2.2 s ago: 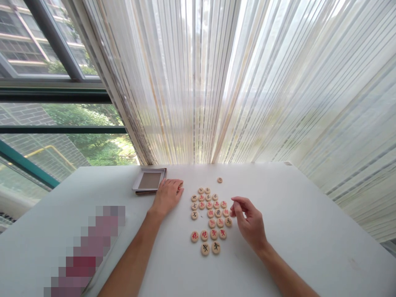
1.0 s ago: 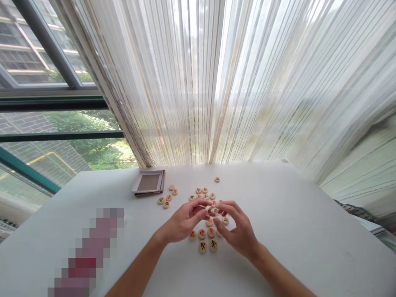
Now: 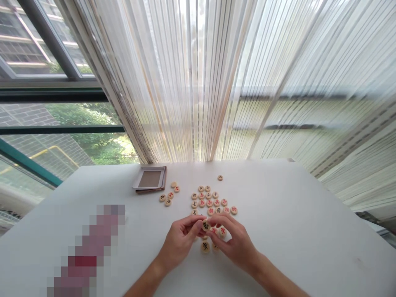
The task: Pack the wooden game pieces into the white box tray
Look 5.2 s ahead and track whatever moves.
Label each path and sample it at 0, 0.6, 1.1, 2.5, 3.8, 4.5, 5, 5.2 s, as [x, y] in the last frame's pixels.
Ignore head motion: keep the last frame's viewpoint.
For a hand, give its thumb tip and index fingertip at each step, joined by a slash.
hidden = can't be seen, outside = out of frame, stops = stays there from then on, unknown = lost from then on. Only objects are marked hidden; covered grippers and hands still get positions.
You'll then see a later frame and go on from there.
left hand: [203, 223]/[208, 219] [204, 228]/[208, 217] [206, 235]/[208, 219] [206, 236]/[207, 221] [206, 230]/[203, 232] [206, 233]/[207, 217] [206, 238]/[210, 225] [207, 240]/[211, 227]
right hand: [212, 231]/[208, 223] [212, 231]/[208, 224] [212, 230]/[209, 224] [212, 230]/[208, 223] [210, 239]/[206, 234] [212, 233]/[209, 223] [213, 231]/[209, 225] [209, 234]/[211, 230]

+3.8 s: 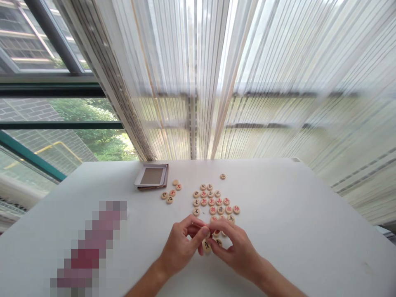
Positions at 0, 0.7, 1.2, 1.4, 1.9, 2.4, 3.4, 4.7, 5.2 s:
left hand: [208, 229]/[205, 231] [208, 233]/[210, 216] [208, 237]/[212, 224] [209, 239]/[213, 227] [210, 240]/[213, 230] [205, 235]/[209, 222] [208, 232]/[207, 226] [207, 234]/[210, 220] [207, 235]/[212, 220]
right hand: [212, 238]/[208, 234] [214, 233]/[211, 223] [215, 231]/[212, 225] [211, 233]/[213, 229] [214, 228]/[215, 233] [217, 229]/[211, 224] [214, 235]/[209, 228] [216, 229]/[210, 222] [213, 228]/[211, 223]

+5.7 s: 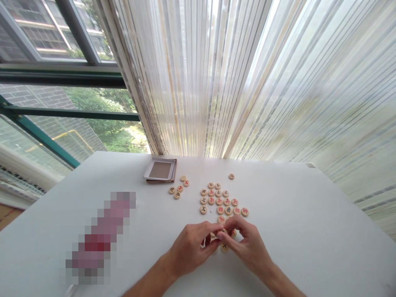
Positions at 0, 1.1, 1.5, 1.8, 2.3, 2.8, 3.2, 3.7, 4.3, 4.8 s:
round wooden piece with black character: [220, 234] [214, 226] [206, 210] [209, 213] [212, 211] stops
left hand: [218, 241]/[224, 230] [214, 234]/[215, 223] [205, 217]/[211, 205] [208, 219]/[213, 213] [212, 216]/[215, 215] [214, 215]/[214, 215] [214, 215]/[214, 216] [213, 213]/[214, 213] [208, 206]/[209, 204] [211, 209]/[217, 205]
right hand: [220, 232]/[225, 234] [225, 228]/[223, 227] [241, 209]/[238, 209] [237, 213]/[233, 214] [238, 212]/[235, 213] [239, 211]/[236, 212] [239, 211]/[236, 213] [239, 211]/[236, 212] [249, 200]/[245, 201] [240, 205]/[235, 198]

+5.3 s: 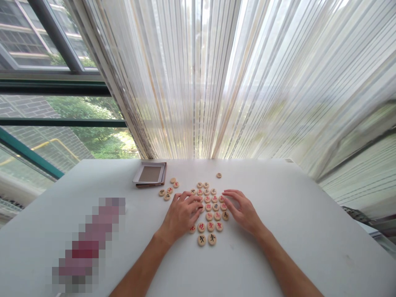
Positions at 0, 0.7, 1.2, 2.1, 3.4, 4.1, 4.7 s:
round wooden piece with red character: [176, 185] [176, 185] [176, 185] [176, 185] [192, 187] [207, 211] [202, 219]
left hand: [201, 209]/[205, 208] [201, 208]/[204, 207] [194, 200]/[197, 198] [176, 182]/[177, 179] [192, 192]/[194, 187] [210, 218]/[213, 208] [202, 225]/[205, 217]
right hand: [226, 199]/[222, 195] [226, 199]/[222, 195] [227, 199]/[223, 195] [228, 197]/[224, 195] [227, 200]/[223, 197] [212, 218]/[211, 214] [206, 227]/[204, 221]

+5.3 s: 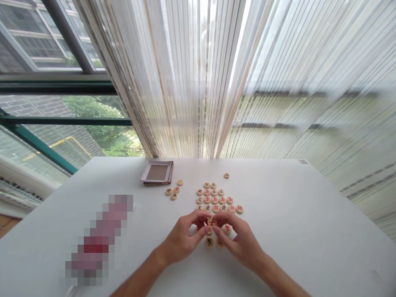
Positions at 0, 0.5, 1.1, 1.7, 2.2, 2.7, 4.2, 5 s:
left hand: [211, 227]/[213, 217] [199, 215]/[202, 208] [205, 226]/[210, 222] [208, 229]/[211, 223] [213, 233]/[215, 222] [210, 225]/[213, 218] [210, 230]/[215, 215] [207, 229]/[210, 218]
right hand: [216, 228]/[213, 221] [220, 220]/[217, 213] [219, 218]/[215, 219] [221, 219]/[217, 211] [215, 223]/[217, 222] [214, 226]/[212, 221] [217, 228]/[213, 220] [219, 222]/[216, 221]

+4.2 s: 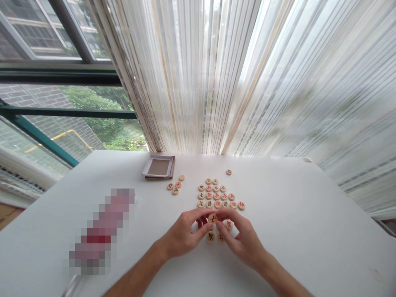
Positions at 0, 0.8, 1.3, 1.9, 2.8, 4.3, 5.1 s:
round wooden piece with red character: [212, 218] [210, 218] [202, 207] [206, 211] [213, 221] [209, 218] [192, 213]
left hand: [212, 226]/[218, 211] [209, 224]/[212, 213] [203, 212]/[201, 203] [208, 213]/[204, 209] [210, 215]/[211, 217] [209, 225]/[212, 214] [191, 218]/[193, 210]
right hand: [219, 224]/[215, 216] [221, 218]/[218, 217] [222, 217]/[219, 216] [218, 224]/[216, 217] [217, 228]/[215, 221] [219, 219]/[218, 221] [225, 212]/[223, 213]

